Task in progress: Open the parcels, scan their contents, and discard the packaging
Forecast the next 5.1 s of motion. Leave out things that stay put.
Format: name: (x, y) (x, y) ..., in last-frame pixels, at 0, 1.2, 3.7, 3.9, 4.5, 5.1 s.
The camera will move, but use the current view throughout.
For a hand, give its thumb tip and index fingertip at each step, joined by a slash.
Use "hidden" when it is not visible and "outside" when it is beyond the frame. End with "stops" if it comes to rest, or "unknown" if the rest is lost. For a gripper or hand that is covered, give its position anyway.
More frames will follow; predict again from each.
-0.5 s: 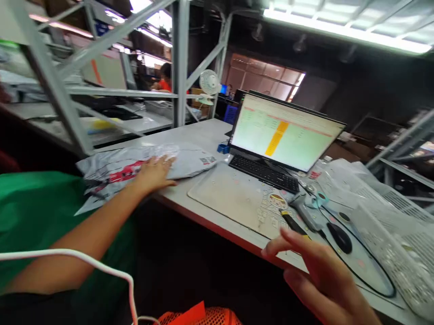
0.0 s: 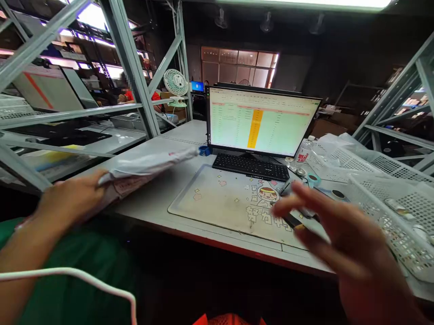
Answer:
large white and red courier bag: (125, 176) (209, 199) hidden hidden (204, 214) (211, 214)
grey barcode scanner: (289, 187) (333, 223) (304, 202) stops
black and yellow utility knife: (293, 221) (293, 221) (283, 212) (265, 210) (184, 199) (288, 217)
left hand: (104, 180)/(102, 176) (211, 171)/(208, 179) unknown
right hand: (295, 205)/(285, 179) (347, 256)/(336, 245) (279, 217)/(281, 207) (296, 199)/(293, 194) (189, 199)/(187, 198) (291, 219)/(287, 209)

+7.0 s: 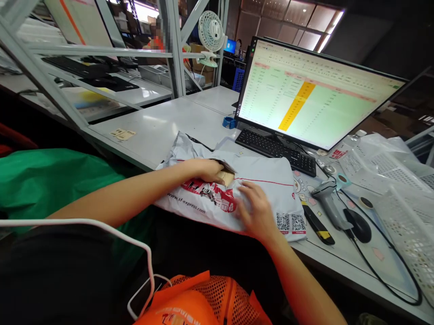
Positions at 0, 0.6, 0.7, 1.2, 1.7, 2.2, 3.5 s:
large white and red courier bag: (232, 190) (219, 191) (218, 190) (219, 190) (225, 189) (231, 188) (232, 186)
black and yellow utility knife: (317, 223) (321, 195) (264, 178) (295, 190) (308, 210) (318, 226) (318, 226)
left hand: (223, 184)/(224, 172) (218, 211)/(222, 202) (217, 210)/(222, 204) (219, 213)/(221, 205) (214, 175)/(217, 176) (223, 179)/(222, 179) (224, 170)/(224, 169)
right hand: (245, 199)/(244, 192) (316, 199)/(314, 191) (270, 184)/(265, 180) (296, 194)/(293, 192) (302, 206)/(303, 195) (223, 194)/(221, 187) (224, 183)/(223, 176)

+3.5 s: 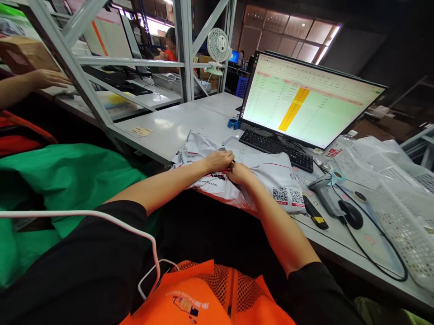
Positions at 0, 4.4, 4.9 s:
large white and red courier bag: (236, 176) hidden outside

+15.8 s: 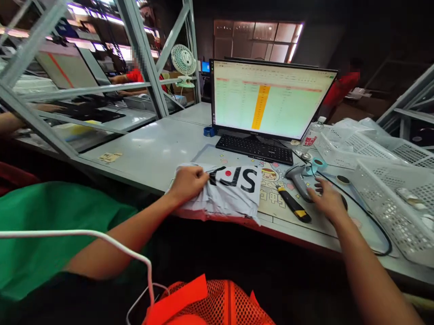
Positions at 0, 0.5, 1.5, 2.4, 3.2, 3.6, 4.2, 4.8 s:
grey barcode scanner: (300, 181) (298, 176) (284, 164) hidden (262, 161) stops
black and yellow utility knife: (294, 204) (294, 204) (294, 204) hidden (284, 197) (257, 175) (269, 165) (283, 190)
small SF courier parcel: (218, 191) (222, 190) (231, 193) (229, 188) (209, 151) (204, 165) (200, 183) (202, 183)
left hand: (204, 173)/(198, 183) (218, 216)/(232, 192) (200, 212)/(214, 188) (195, 197)/(209, 182) (181, 144)/(185, 151) (198, 144)/(186, 155) (189, 148)/(182, 157) (214, 165)/(206, 160)
right hand: (309, 187)/(316, 179) (292, 183)/(302, 178) (289, 173)/(293, 173) (268, 160)/(273, 159) (285, 201)/(288, 191) (261, 183)/(256, 175) (271, 171)/(269, 168) (237, 174)/(235, 167)

